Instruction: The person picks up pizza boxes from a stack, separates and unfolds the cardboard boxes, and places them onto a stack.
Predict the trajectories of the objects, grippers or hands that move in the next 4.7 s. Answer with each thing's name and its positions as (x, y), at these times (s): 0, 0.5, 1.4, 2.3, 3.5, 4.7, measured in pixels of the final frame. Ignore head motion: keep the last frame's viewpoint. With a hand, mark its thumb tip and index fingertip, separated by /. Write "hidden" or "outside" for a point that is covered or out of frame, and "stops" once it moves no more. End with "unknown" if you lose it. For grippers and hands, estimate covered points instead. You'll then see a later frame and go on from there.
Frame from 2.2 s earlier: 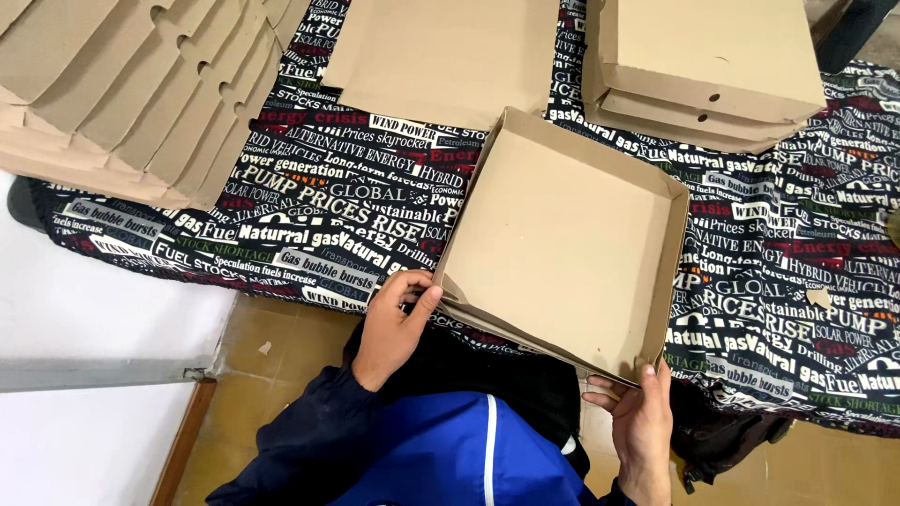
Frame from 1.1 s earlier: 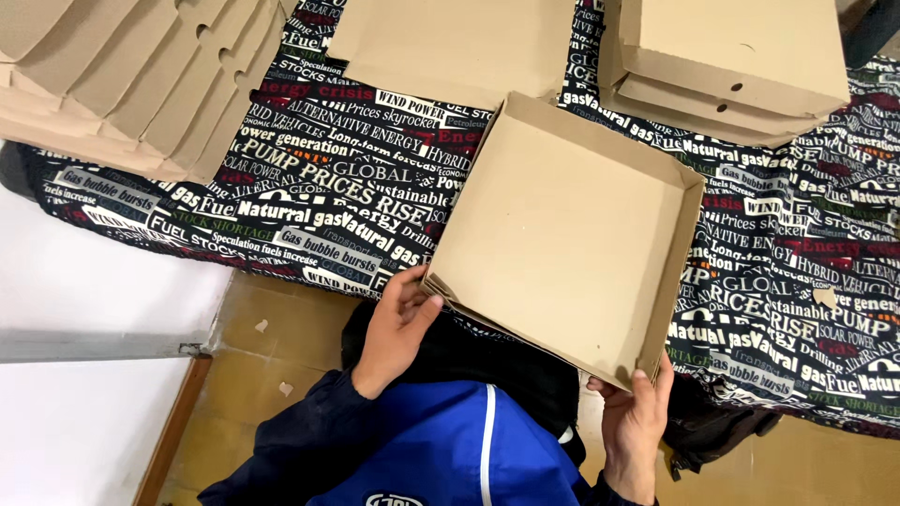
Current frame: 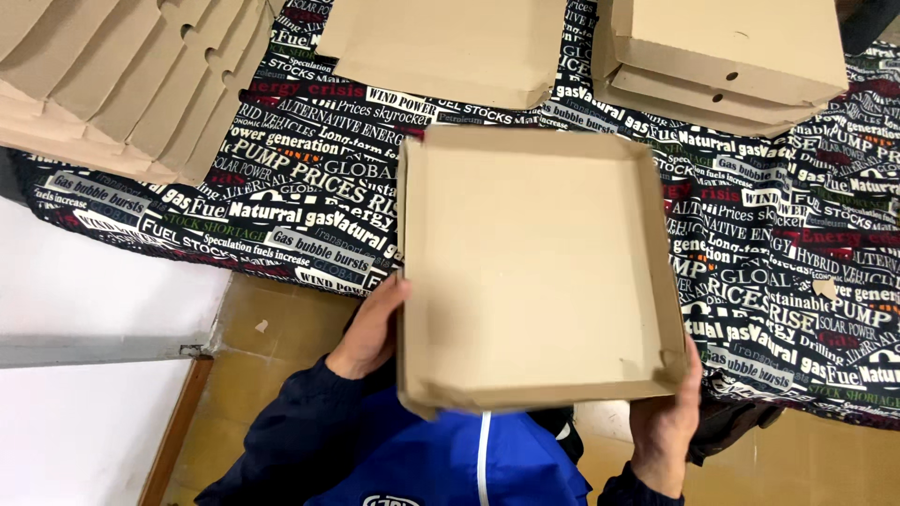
brown cardboard pizza box: (537, 267) (478, 203) (564, 229) (599, 234) (601, 247) (539, 282)
left hand: (408, 283)/(429, 272) (326, 270)/(389, 219) (436, 303)/(435, 247) (447, 311)/(453, 272) (428, 322)/(450, 293) (371, 287)/(380, 278)
right hand: (679, 371)/(664, 325) (569, 396)/(556, 375) (628, 367)/(607, 320) (631, 356)/(625, 319) (612, 376)/(624, 340) (635, 382)/(629, 350)

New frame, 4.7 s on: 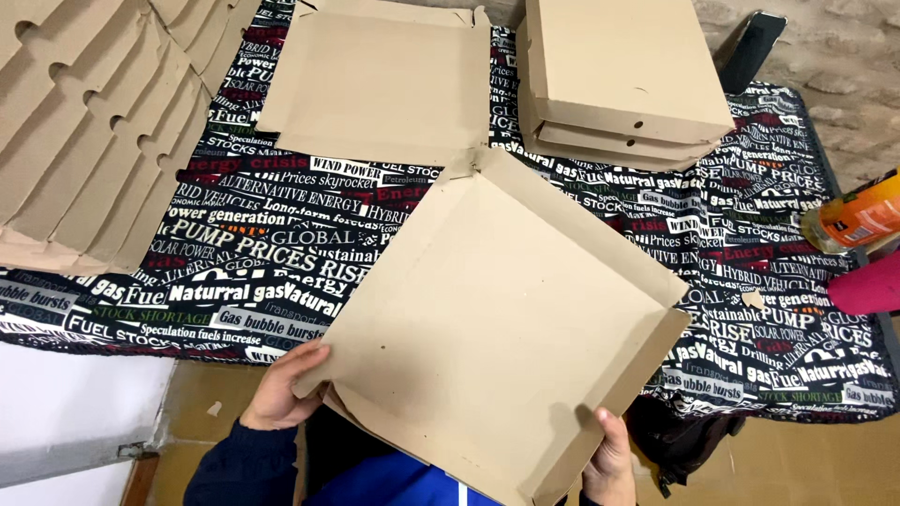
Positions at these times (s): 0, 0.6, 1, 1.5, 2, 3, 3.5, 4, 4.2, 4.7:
brown cardboard pizza box: (495, 326) (506, 321) (549, 277) (577, 247) (554, 260) (445, 218) (379, 84) stops
left hand: (327, 353)/(336, 343) (339, 344)/(374, 336) (363, 350)/(407, 350) (484, 407)/(476, 375) (419, 379)/(440, 348) (337, 297)/(360, 262) (356, 122)/(367, 127) (371, 139)/(377, 141) (381, 138)/(384, 141) (409, 154)/(420, 171)
right hand: (599, 412)/(590, 381) (608, 408)/(602, 377) (627, 396)/(604, 375) (608, 379)/(583, 334) (576, 375)/(577, 343) (581, 421)/(580, 389) (558, 364)/(559, 346) (551, 364)/(551, 348) stops

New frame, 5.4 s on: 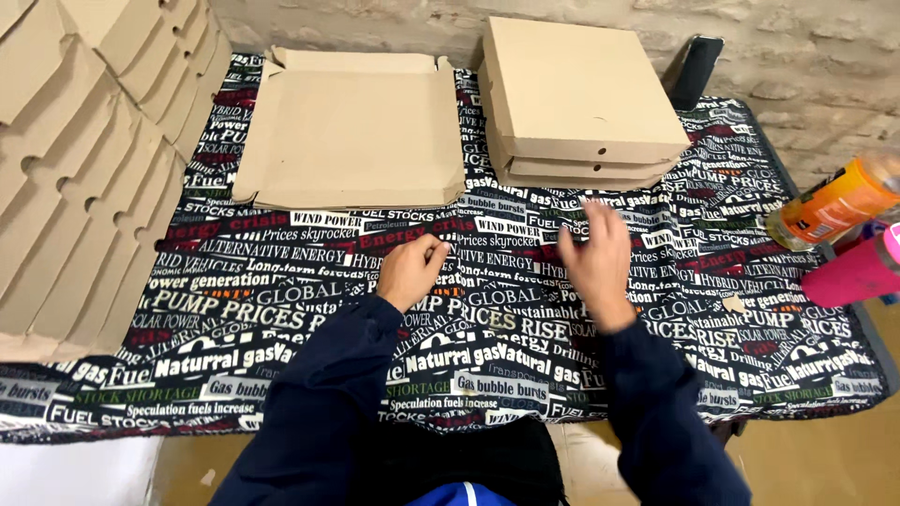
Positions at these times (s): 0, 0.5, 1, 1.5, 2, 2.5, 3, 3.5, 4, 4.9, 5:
brown cardboard pizza box: (584, 84) (580, 85) (574, 101) (552, 172) (565, 209) (567, 224) (592, 224) (552, 299) (600, 328) (612, 312) (612, 310)
left hand: (445, 247)/(442, 257) (449, 250)/(446, 255) (438, 240)/(440, 244) (452, 239)/(451, 226) (438, 235)/(436, 213) (435, 241)/(442, 216) (417, 237)/(443, 221) (410, 219)/(419, 214) (475, 263)/(469, 243) (481, 253)/(486, 233) (478, 252)/(479, 232)
right hand: (564, 231)/(580, 205) (586, 159)/(589, 129) (586, 167)/(581, 150) (543, 243)/(537, 227) (577, 250)/(569, 228) (761, 180)/(764, 154) (810, 219)/(814, 193) (702, 339)/(667, 325) (715, 393)/(675, 358) (714, 396)/(675, 357) (705, 391)/(670, 356)

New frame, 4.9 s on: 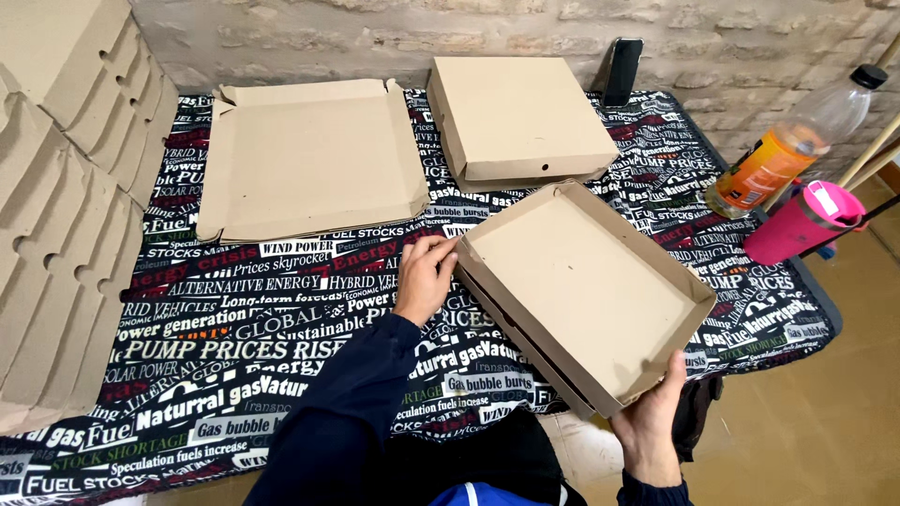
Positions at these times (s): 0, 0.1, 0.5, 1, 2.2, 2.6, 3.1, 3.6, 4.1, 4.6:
brown cardboard pizza box: (579, 288) (579, 286) (581, 286) (574, 284) (563, 280) (573, 272) (574, 268) (576, 260) (569, 239) (535, 222)
left hand: (453, 255)/(455, 236) (450, 254)/(448, 236) (453, 247)/(456, 237) (443, 239)/(440, 235) (473, 262)/(465, 257) (484, 282)/(475, 264) (490, 284)/(475, 258) (500, 295)/(482, 261) (466, 277)/(456, 232) (411, 234)/(422, 211)
right hand: (680, 352)/(642, 324) (672, 348)/(638, 325) (675, 349)/(636, 320) (658, 344)/(608, 337) (502, 374)/(517, 356) (532, 349)/(535, 329) (587, 341)/(541, 326) (544, 339)/(543, 328) (646, 361)/(622, 338) (595, 277)/(606, 265)

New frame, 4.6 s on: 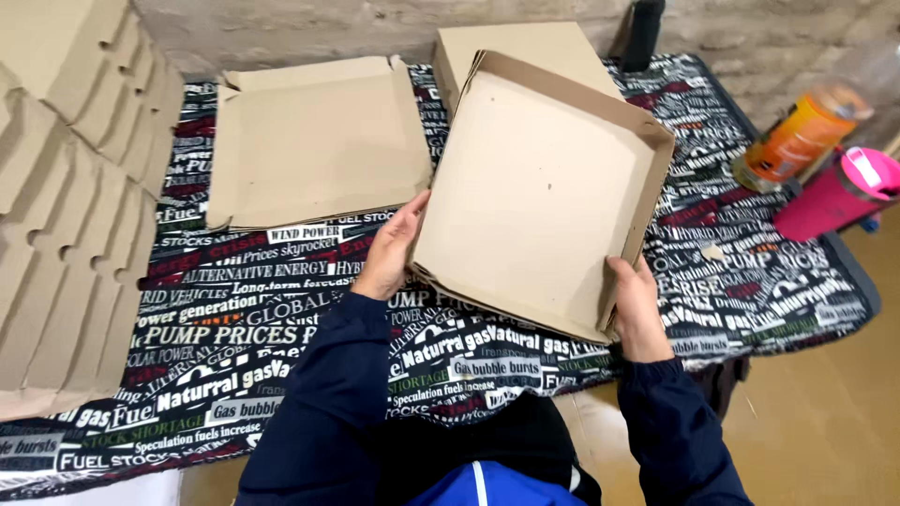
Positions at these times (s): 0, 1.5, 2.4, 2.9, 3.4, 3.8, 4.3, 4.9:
brown cardboard pizza box: (541, 200) (497, 209) (510, 213) (516, 208) (521, 211) (520, 213) (497, 254) (493, 286)
left hand: (412, 215)/(424, 192) (402, 216)/(394, 200) (364, 198)/(349, 184) (368, 199)/(359, 185) (360, 208)/(358, 189) (378, 206)/(363, 188) (334, 206)/(365, 207) (381, 226)/(384, 222)
right hand: (606, 255)/(618, 243) (667, 222)/(588, 206) (589, 242)/(597, 229) (601, 235)/(605, 224) (614, 230)/(615, 222) (615, 230)/(615, 222) (601, 235)/(599, 226) (628, 221)/(592, 216)

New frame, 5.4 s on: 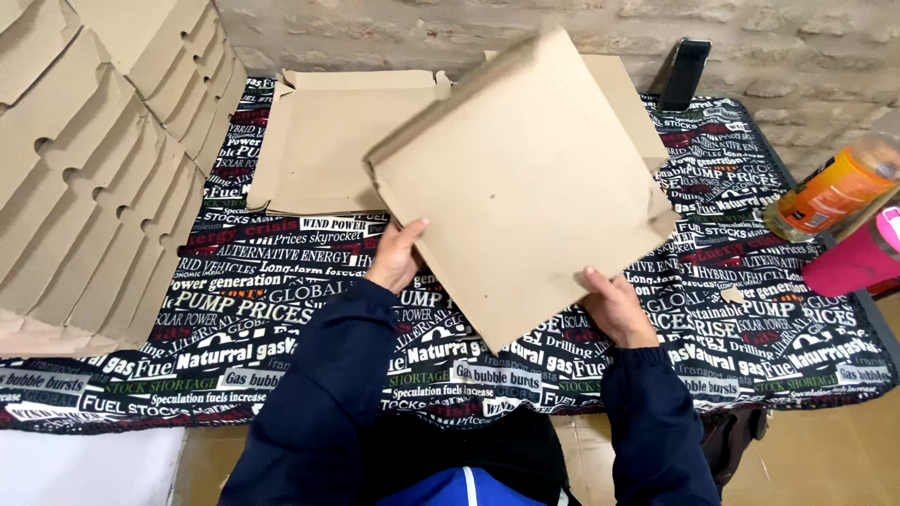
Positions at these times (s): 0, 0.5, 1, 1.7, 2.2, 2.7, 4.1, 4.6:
brown cardboard pizza box: (520, 190) (533, 219) (534, 223) (519, 257) (513, 217) (534, 223) (357, 142) (354, 143)
left hand: (423, 218)/(418, 202) (381, 198)/(377, 186) (385, 200)/(388, 192) (371, 206)/(407, 211) (407, 219)/(414, 212) (439, 223)/(442, 219) (341, 200)/(339, 197) (346, 196)/(348, 204)
right hand: (589, 268)/(592, 249) (612, 264)/(614, 243) (615, 260)/(616, 240) (635, 256)/(625, 247) (708, 266)/(634, 227) (628, 259)/(630, 237) (630, 258)/(596, 241) (627, 259)/(596, 243)

